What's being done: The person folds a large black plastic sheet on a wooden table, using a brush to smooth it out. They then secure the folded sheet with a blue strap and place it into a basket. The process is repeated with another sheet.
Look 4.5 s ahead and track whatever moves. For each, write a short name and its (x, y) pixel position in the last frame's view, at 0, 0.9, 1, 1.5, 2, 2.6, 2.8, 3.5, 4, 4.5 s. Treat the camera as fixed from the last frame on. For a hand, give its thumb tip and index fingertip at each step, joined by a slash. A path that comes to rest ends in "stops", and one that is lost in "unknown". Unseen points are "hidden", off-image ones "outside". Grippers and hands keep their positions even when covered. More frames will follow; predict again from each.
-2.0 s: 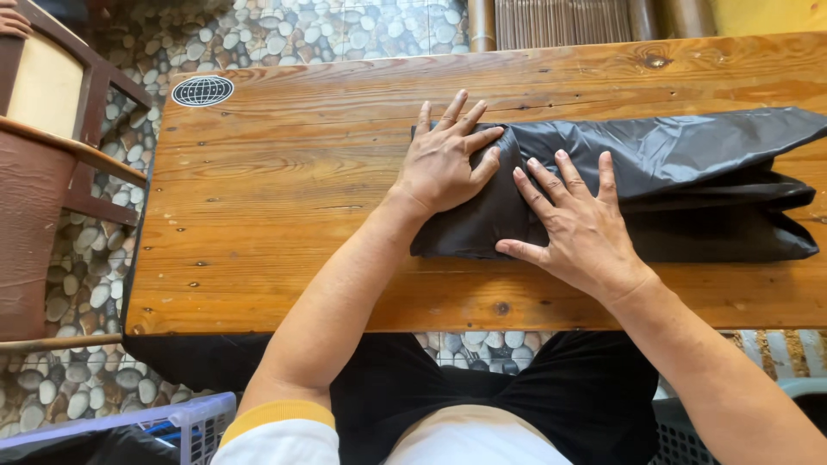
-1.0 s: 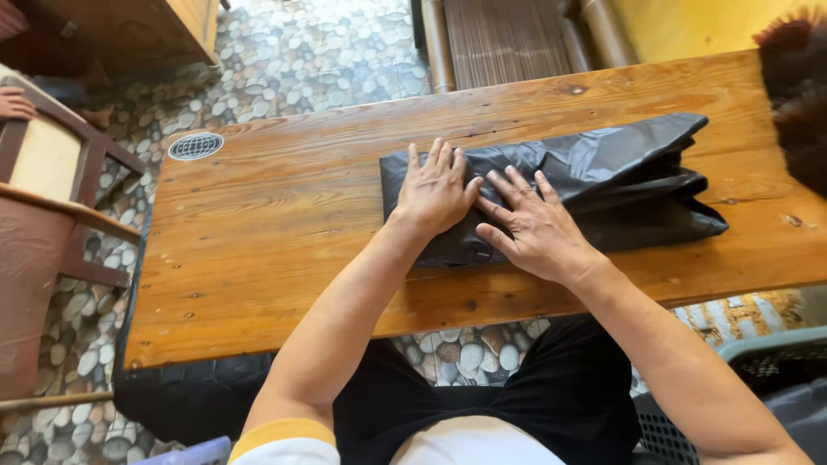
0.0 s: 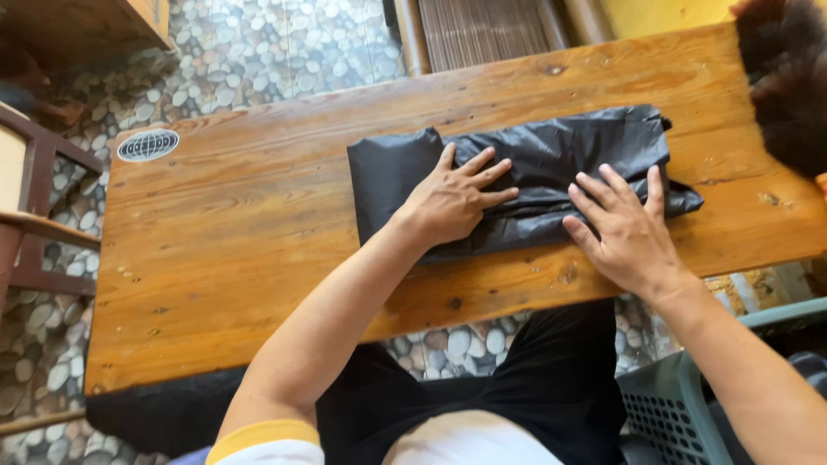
folded black plastic sheet: (519, 181) (528, 178) (529, 179) (520, 175) (467, 187) (458, 188) (463, 186) (462, 176) (425, 180) (394, 209)
left hand: (483, 205)/(519, 190) (475, 208)/(517, 189) (476, 209)/(518, 190) (477, 210)/(517, 188) (475, 186)/(482, 147) (493, 198)/(478, 156) (492, 204)/(472, 163) (471, 174)/(464, 175) (419, 120)/(438, 138) (431, 146)/(384, 129)
right hand: (569, 222)/(570, 188) (600, 163)/(609, 166) (585, 165)/(601, 168) (580, 178)/(586, 177) (538, 195)/(517, 168) (554, 204)/(584, 159) (532, 188)/(549, 191) (478, 201)/(504, 187) (462, 210)/(453, 167) (450, 227)/(416, 190)

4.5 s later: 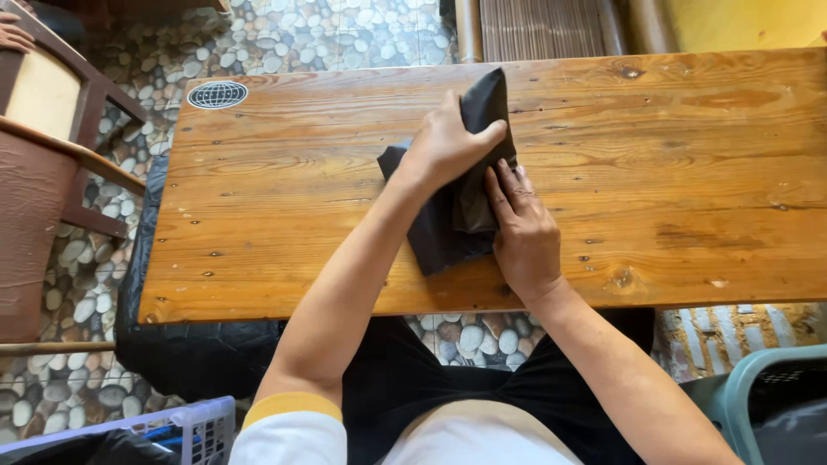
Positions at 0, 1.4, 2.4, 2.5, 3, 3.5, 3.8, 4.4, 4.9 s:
folded black plastic sheet: (459, 187) (458, 166) (507, 186) (502, 182) (474, 168) (439, 119) (480, 107) (499, 165) (508, 174)
left hand: (512, 128)/(460, 106) (416, 121)/(402, 120) (486, 166)/(458, 147) (479, 152)/(457, 145) (430, 127)/(427, 157) (341, 103)/(368, 111) (407, 130)/(407, 121) (464, 192)/(454, 195) (460, 193)/(462, 197)
right hand: (512, 213)/(486, 171) (476, 210)/(525, 135) (548, 80)/(577, 104) (557, 77)/(577, 87) (505, 88)/(524, 113) (468, 171)/(493, 139) (493, 161)/(506, 166) (476, 175)/(492, 113) (460, 179)/(467, 127)

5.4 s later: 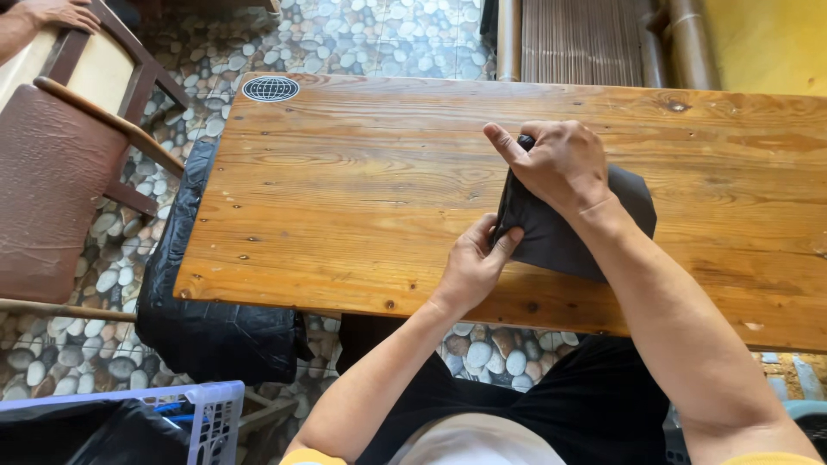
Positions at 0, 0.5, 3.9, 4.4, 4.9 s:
folded black plastic sheet: (575, 216) (553, 200) hidden hidden (500, 190)
black pouch with blue zipper: hidden hidden outside outside (22, 271)
left hand: (517, 229)/(517, 225) (495, 205)/(496, 207) outside outside outside
right hand: (490, 128)/(527, 163) (507, 260)/(509, 173) unknown

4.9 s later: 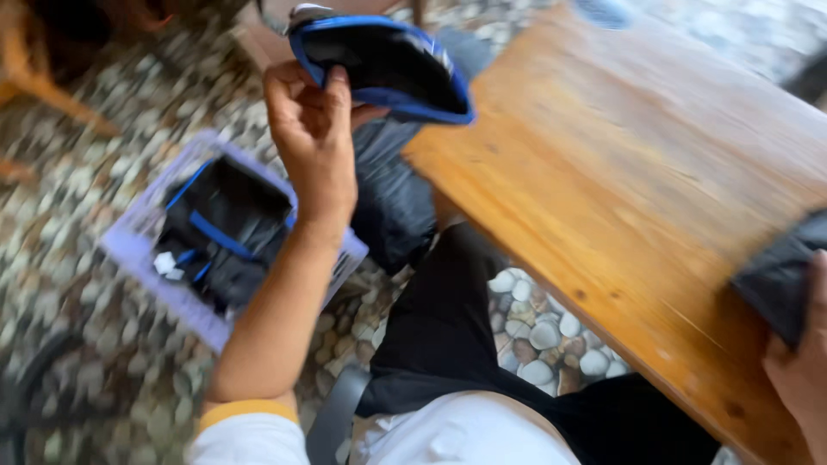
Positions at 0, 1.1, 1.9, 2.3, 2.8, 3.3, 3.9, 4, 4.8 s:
folded black plastic sheet: (795, 274) outside outside outside outside outside outside outside outside
black pouch with blue zipper: (381, 67) (818, 213) (796, 190) outside outside outside outside outside outside
left hand: (335, 75)/(319, 85) (736, 262)/(765, 253) outside outside (811, 257)/(808, 222) (792, 236)/(776, 233) (788, 230)/(762, 231) (776, 236)/(743, 238) (800, 252)/(762, 263)
right hand: (786, 335)/(816, 258) outside outside outside (814, 331)/outside outside outside outside (826, 301)/outside

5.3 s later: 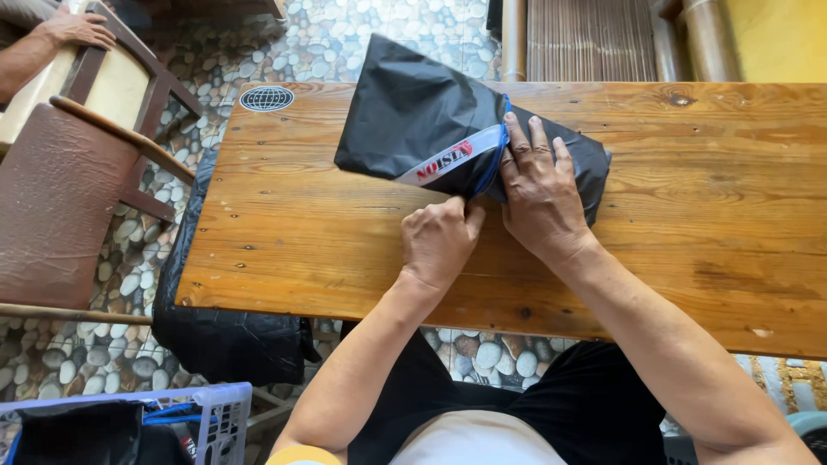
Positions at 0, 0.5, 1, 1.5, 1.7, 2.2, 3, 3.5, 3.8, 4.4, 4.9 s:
folded black plastic sheet: (543, 164) (543, 155) (540, 148) (533, 153) (527, 159) (529, 174) (535, 170) (558, 159) (555, 174) (556, 152) (604, 117)
black pouch with blue zipper: (421, 123) (428, 83) (428, 71) (419, 85) (416, 116) (409, 133) (420, 141) (460, 163) (464, 173) (465, 183) (535, 164)
left hand: (478, 204)/(458, 223) (454, 166)/(456, 158) (442, 146)/(439, 145) (446, 168)/(450, 169) (479, 186)/(476, 185) (477, 165)/(465, 161) (469, 164)/(463, 165) (522, 205)/(512, 196) (527, 208)/(518, 213) (538, 208)/(534, 208) (579, 273)/(582, 264)
right hand: (509, 198)/(501, 141) (513, 185)/(508, 119) (508, 172)/(505, 107) (500, 184)/(505, 115) (493, 183)/(496, 118) (490, 211)/(480, 151) (545, 161)/(557, 155) (508, 175)/(522, 158) (578, 170)/(518, 195) (558, 176)/(559, 155) (585, 153)/(607, 127)

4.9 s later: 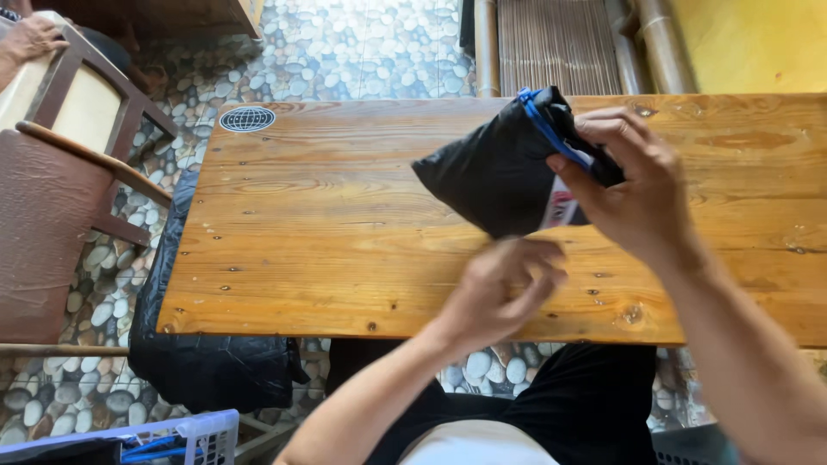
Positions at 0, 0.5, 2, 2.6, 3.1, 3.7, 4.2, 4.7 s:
black pouch with blue zipper: (510, 174) (534, 215) (531, 211) (525, 214) stops
left hand: (558, 276)/(560, 268) (523, 202)/(528, 168) (511, 197)/(516, 148) (509, 187)/(515, 173) (512, 185)/(506, 175) (498, 198)/(492, 141) (503, 192)/(498, 172) (501, 191)/(501, 179)
right hand: (556, 163)/(574, 138) (546, 200)/(532, 172) (550, 217)/(556, 205) (543, 199)/(547, 188) (545, 195)/(545, 178) (541, 206)/(546, 193) (540, 202)/(546, 191) (536, 198)/(541, 191)

